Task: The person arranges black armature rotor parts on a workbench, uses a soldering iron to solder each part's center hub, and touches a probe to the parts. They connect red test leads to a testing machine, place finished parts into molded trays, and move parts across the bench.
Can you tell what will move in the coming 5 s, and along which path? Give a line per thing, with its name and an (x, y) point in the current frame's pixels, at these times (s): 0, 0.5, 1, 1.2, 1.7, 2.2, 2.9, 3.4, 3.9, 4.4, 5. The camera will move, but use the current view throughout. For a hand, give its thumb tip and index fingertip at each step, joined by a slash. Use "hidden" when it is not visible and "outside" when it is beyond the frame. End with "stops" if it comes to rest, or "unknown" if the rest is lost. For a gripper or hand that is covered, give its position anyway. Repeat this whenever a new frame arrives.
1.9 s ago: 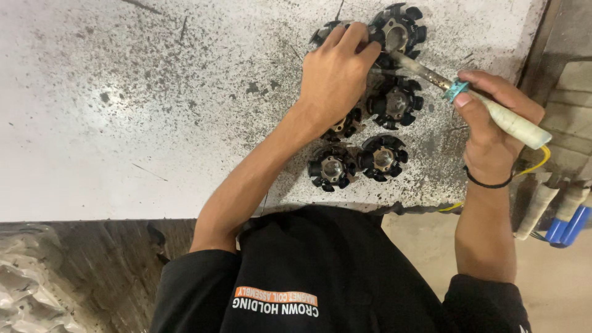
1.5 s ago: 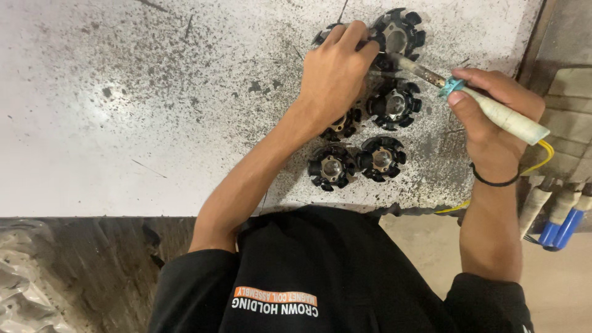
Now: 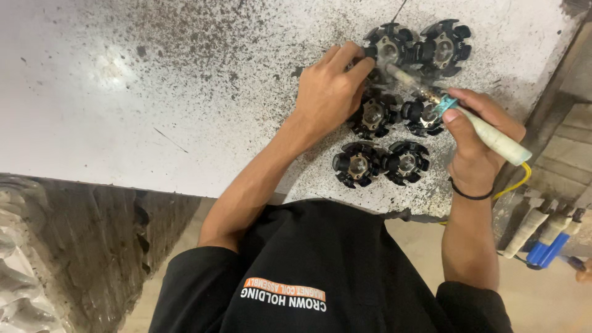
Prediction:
white soldering iron with teal collar: (460, 113) (462, 99) (438, 159) (423, 186) (418, 177) (412, 213) (394, 235) (448, 231) (497, 251) (511, 221) (511, 221)
blue and cream handled soldering iron: (550, 233) (550, 233) (550, 233) (550, 233) (550, 233) (550, 233) (550, 233) (550, 233) (550, 233) (550, 233) (464, 255)
thin solder wire: hidden hidden hidden hidden (261, 169) (252, 187) (256, 184) hidden hidden hidden hidden
left hand: (359, 74)/(367, 63) (363, 71)/(370, 62) (330, 105)/(344, 97) (329, 131)/(344, 121) (346, 135)/(357, 123) (316, 164)/(334, 148) (327, 184)/(340, 174) (284, 180)/(307, 178) (335, 152)/(360, 165) (382, 221)/(393, 223) (412, 238)/(420, 238)
right hand: (447, 114)/(452, 97) (443, 92)/(447, 73) (437, 153)/(439, 139) (418, 187)/(422, 170) (406, 170)/(417, 155) (410, 214)/(415, 194) (385, 229)/(395, 214) (455, 237)/(445, 220) (491, 253)/(486, 233) (510, 227)/(521, 228) (439, 251)/(459, 263)

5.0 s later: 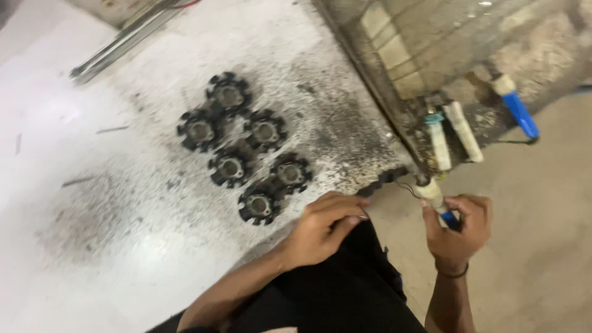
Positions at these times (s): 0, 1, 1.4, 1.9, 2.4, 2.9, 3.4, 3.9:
blue and cream handled soldering iron: (430, 192) (336, 222) (330, 222) (329, 221) (327, 222) (325, 220) (306, 178) (301, 176)
left hand: (354, 221)/(360, 215) (249, 225)/(249, 213) (259, 227)/(256, 216) (257, 229)/(256, 215) (256, 230)/(255, 215) (259, 228)/(256, 217) (218, 194)/(221, 173) (231, 183)/(236, 177)
right hand: (424, 201)/(446, 200) (339, 223)/(336, 212) (335, 223)/(332, 210) (333, 225)/(331, 212) (334, 221)/(338, 209) (335, 218)/(333, 206) (309, 177)/(310, 168) (310, 172)/(310, 164)

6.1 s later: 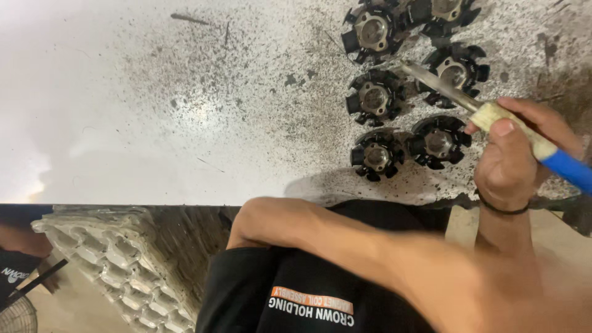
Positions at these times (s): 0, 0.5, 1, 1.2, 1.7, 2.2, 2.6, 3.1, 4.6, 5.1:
blue and cream handled soldering iron: (507, 126) (468, 75) (479, 55) (476, 59) (480, 59) (479, 58) (556, 55) (529, 59) (537, 48) (556, 111)
thin solder wire: hidden (315, 171) (310, 168) (309, 166) (313, 171) (313, 169) (282, 200) hidden hidden hidden
left hand: (572, 313)/outside (345, 54)/(347, 43) (346, 56)/(356, 38) (351, 45)/(358, 35) (351, 53)/(356, 37) (353, 43)/(357, 38) (302, 21)/outside (404, 25)/(415, 6) (407, 15)/(415, 5) (397, 53)/(403, 47)
right hand: (503, 123)/(511, 107) (459, 70)/(461, 55) (469, 49)/(463, 36) (468, 54)/(464, 42) (474, 57)/(472, 43) (472, 55)/(469, 43) (568, 49)/(572, 30) (532, 55)/(535, 40) (536, 48)/(546, 32) (556, 112)/(569, 97)

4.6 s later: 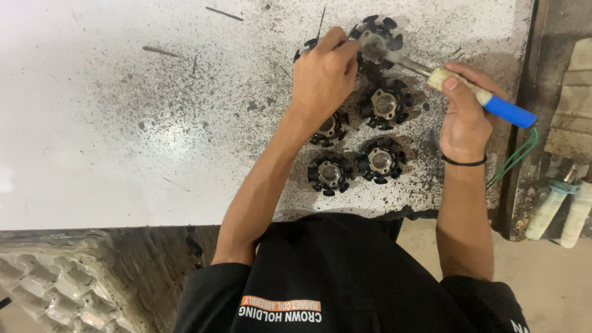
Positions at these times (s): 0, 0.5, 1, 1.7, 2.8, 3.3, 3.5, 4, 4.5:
blue and cream handled soldering iron: (451, 85) (471, 134) (451, 157) (450, 157) (467, 210) (444, 218) (444, 217) (452, 215) (451, 217)
left hand: (351, 56)/(356, 48) (343, 86)/(347, 81) (359, 121)/(366, 111) (361, 122)/(369, 112) (352, 164)/(361, 151) (357, 180)/(364, 169) stops
right hand: (451, 85)/(455, 73) (471, 135)/(478, 123) (452, 158)/(467, 150) (456, 158)/(473, 149) (467, 212)/(477, 196) (444, 223)/(448, 205) (445, 218)/(445, 202) (449, 218)/(463, 205) (453, 218)/(457, 204)

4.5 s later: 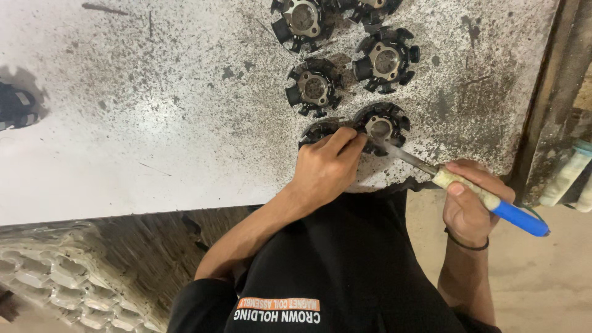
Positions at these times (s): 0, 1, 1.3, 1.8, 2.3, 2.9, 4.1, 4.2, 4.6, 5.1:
blue and cream handled soldering iron: (457, 185) (502, 177) (488, 134) (473, 137) (467, 144) (470, 141) (384, 118) (365, 102) (346, 87) (350, 83)
black armature rotor: hidden outside outside (31, 81) (252, 61) (245, 53) stops
black armature rotor: outside outside outside outside outside (166, 107) (262, 113) stops
thin solder wire: hidden hidden (163, 187) (120, 164) hidden hidden hidden hidden hidden hidden
left hand: (354, 148)/(361, 136) (302, 130)/(307, 118) (49, 111)/(17, 102) (83, 102)/(50, 84) (272, 94)/(267, 67) (228, 94)/(204, 95) (240, 90)/(246, 76) (232, 70)/(237, 48) (241, 67)/(241, 55) (248, 68)/(252, 54)
right hand: (459, 186)/(465, 171) (509, 177)/(506, 160) (492, 136)/(484, 122) (479, 142)/(469, 130) (478, 148)/(471, 129) (478, 143)/(471, 124) (390, 115)/(384, 94) (366, 100)/(364, 81) (342, 81)/(342, 62) (345, 78)/(342, 62)

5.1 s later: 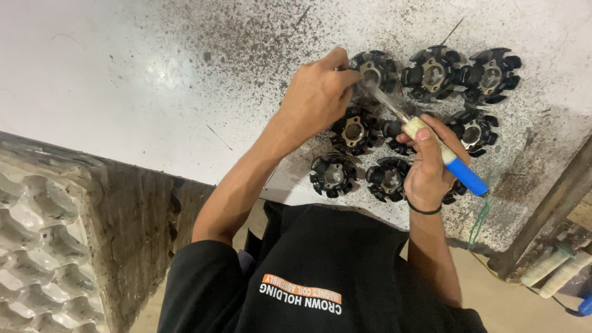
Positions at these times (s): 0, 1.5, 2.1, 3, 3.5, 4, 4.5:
blue and cream handled soldering iron: (426, 137) (411, 189) (409, 182) (410, 185) (423, 216) (393, 232) (394, 232)
left hand: (346, 87)/(356, 78) (324, 134)/(331, 124) (334, 144)/(340, 129) (329, 141)/(337, 129) (305, 184)/(318, 174) (305, 189)/(319, 179) (312, 198)/(323, 182)
right hand: (426, 132)/(423, 118) (414, 189)/(415, 174) (411, 182)/(407, 167) (414, 185)/(411, 171) (432, 221)/(429, 203) (391, 234)/(395, 218) (396, 230)/(392, 215)

